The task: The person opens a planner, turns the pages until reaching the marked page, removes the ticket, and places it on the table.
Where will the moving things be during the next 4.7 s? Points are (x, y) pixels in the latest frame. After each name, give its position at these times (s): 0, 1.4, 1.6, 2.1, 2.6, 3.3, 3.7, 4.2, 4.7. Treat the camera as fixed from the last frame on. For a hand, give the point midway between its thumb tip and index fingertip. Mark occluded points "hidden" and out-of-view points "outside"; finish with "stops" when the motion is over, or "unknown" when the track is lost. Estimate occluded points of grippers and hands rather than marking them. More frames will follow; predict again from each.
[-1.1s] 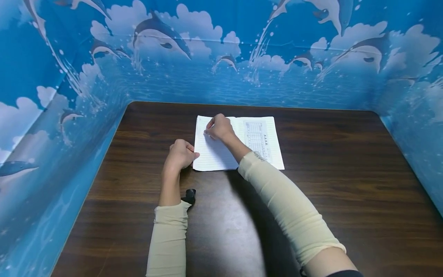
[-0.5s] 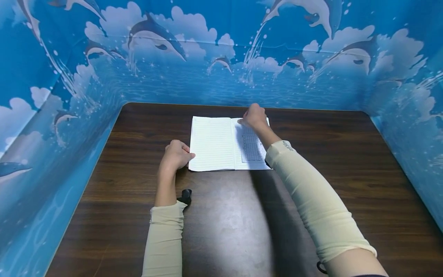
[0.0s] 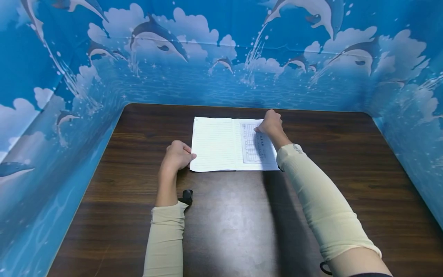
white printed paper ticket: (255, 143) (266, 138) (281, 139) (298, 143) stops
planner notebook with lined pages: (235, 145) (235, 145) (235, 145) (235, 145) (235, 145) (235, 145) (235, 145) (238, 142) (254, 142)
left hand: (188, 155) (189, 156) (189, 155) (189, 155) (189, 155) (189, 155) (188, 155) (202, 138) (250, 131)
right hand: (254, 125) (266, 125) (279, 123) (295, 128) (295, 128) (266, 128) stops

